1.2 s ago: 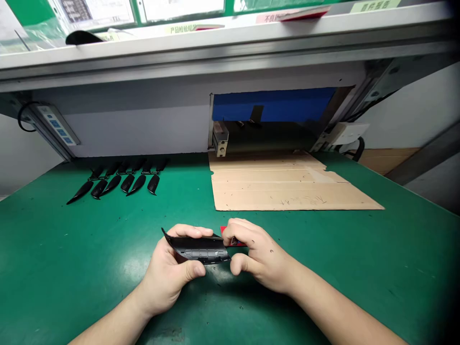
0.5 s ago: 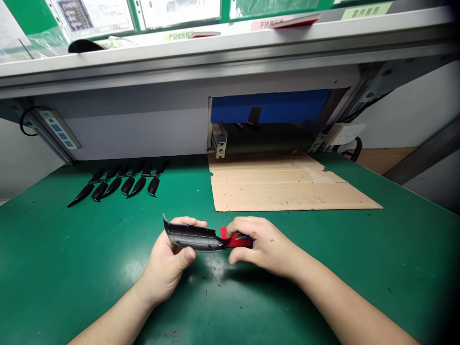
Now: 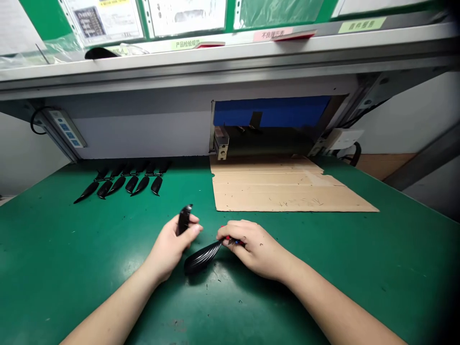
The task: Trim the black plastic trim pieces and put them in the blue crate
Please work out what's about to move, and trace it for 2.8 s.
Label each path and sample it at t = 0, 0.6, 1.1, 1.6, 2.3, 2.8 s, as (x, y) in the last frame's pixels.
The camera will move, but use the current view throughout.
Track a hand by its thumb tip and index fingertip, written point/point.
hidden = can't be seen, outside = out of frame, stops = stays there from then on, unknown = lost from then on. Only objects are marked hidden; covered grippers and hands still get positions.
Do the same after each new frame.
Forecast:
curved black plastic trim piece: (203, 258) (173, 236) (173, 237) (176, 220) (177, 221) (177, 217)
curved black plastic trim piece: (184, 220) (188, 225) (194, 237) (197, 239) (198, 241) (198, 236)
blue utility knife: (236, 241) (228, 236) (255, 231) (231, 241) (230, 243) (242, 248)
left hand: (199, 226)/(196, 220) (190, 230)/(189, 213) (200, 249)/(195, 223) (201, 251)/(196, 225) (202, 252)/(198, 228) (202, 247)/(197, 222)
right hand: (228, 239)/(219, 242) (217, 252)/(211, 226) (217, 253)/(219, 244) (225, 254)/(223, 250) (226, 254)/(228, 254) (219, 256)/(221, 243)

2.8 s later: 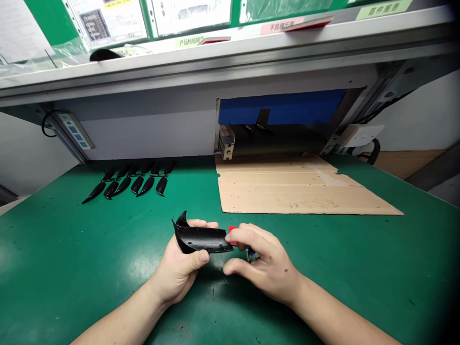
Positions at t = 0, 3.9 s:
blue utility knife: (251, 254) (282, 234)
left hand: (208, 253)/(202, 225) (4, 290)/(26, 270)
right hand: (227, 262)/(228, 248) (299, 212)/(272, 228)

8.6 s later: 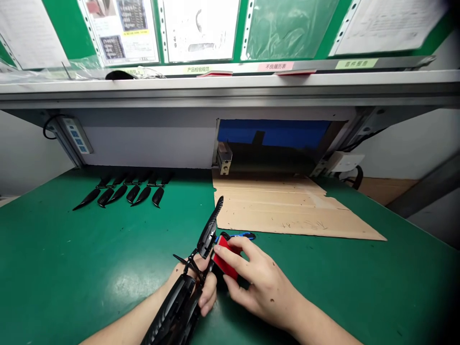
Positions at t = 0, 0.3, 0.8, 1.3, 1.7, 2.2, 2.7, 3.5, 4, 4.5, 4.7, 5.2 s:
red rectangular pad: (225, 258) (225, 259) (219, 274) (244, 244) (243, 264) (246, 270) (234, 275) stops
black plastic sprue with molded parts: (191, 265) (191, 265) (192, 270) (198, 279) (198, 282) (190, 273) (210, 320) (218, 335) (220, 241) (216, 236) stops
long curved black plastic trim piece: hidden hidden hidden hidden hidden hidden hidden hidden (226, 292) (226, 288) (222, 288) (219, 281)
left hand: (208, 253)/(221, 275) (206, 250)/(219, 268) (206, 252)/(216, 269) (211, 258)/(212, 276) (211, 256)/(218, 268) (205, 245)/(221, 247) (229, 293)/(223, 243) (226, 322)/(198, 316) (214, 252)/(212, 266) (208, 247)/(207, 262) stops
right hand: (230, 274)/(213, 251) (228, 272)/(212, 251) (230, 274)/(212, 254) (250, 252)/(235, 229) (251, 265)/(226, 262) (251, 269)/(230, 272) (222, 308)/(223, 284) (246, 310)/(245, 311) (232, 254)/(229, 236) (239, 242)/(236, 233) (238, 241)/(233, 238) (248, 231)/(250, 225)

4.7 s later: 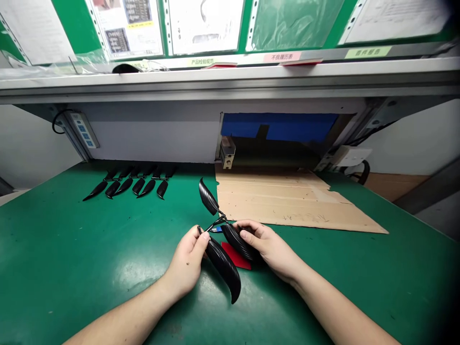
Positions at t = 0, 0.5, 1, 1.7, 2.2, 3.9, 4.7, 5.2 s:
black plastic sprue with molded parts: (217, 222) (218, 221) (230, 232) (226, 228) (203, 217) (198, 232) hidden hidden
long curved black plastic trim piece: (224, 267) (222, 261) (240, 277) (245, 287) (182, 250) hidden hidden (203, 249)
long curved black plastic trim piece: (238, 241) (240, 241) (247, 237) (247, 237) (232, 262) (230, 262) (235, 263) (239, 264)
left hand: (208, 228)/(208, 243) (210, 230)/(209, 244) (227, 250)/(217, 262) (217, 238)/(219, 250) (187, 210)/(185, 225) (207, 232)/(220, 247) (234, 259)/(237, 225) (208, 228)/(215, 226)
right hand: (240, 227)/(236, 225) (250, 219)/(252, 213) (241, 236)/(239, 225) (238, 237)/(239, 230) (226, 272)/(229, 244) (228, 277)/(217, 255) unknown

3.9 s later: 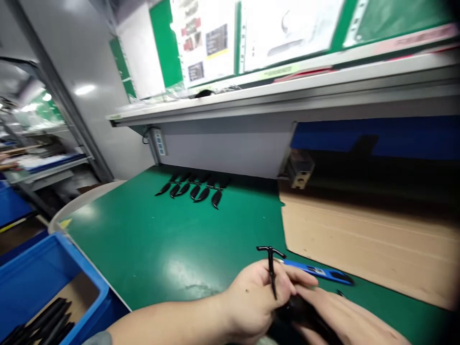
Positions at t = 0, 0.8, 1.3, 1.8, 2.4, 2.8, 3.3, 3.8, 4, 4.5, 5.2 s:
blue utility knife: (316, 272) (316, 272) (316, 272) (317, 272) (353, 301) (393, 309) (401, 316) (406, 321) (400, 333) (373, 339) (383, 315)
long curved black plastic trim piece: hidden hidden (268, 284) (282, 303) (281, 302) (281, 305) (281, 309) (286, 315) (291, 321) (293, 317) (285, 298)
long curved black plastic trim piece: (309, 318) (322, 325) (332, 331) stops
left hand: (288, 270)/(303, 294) (336, 325)/(330, 275) (277, 262)/(285, 261) (287, 275)/(302, 299) (301, 295)/(305, 323) (298, 296)/(302, 326) (302, 303)/(303, 328) (299, 306)/(294, 330) (296, 309)/(289, 327) (306, 307)/(305, 333) (296, 288)/(306, 298)

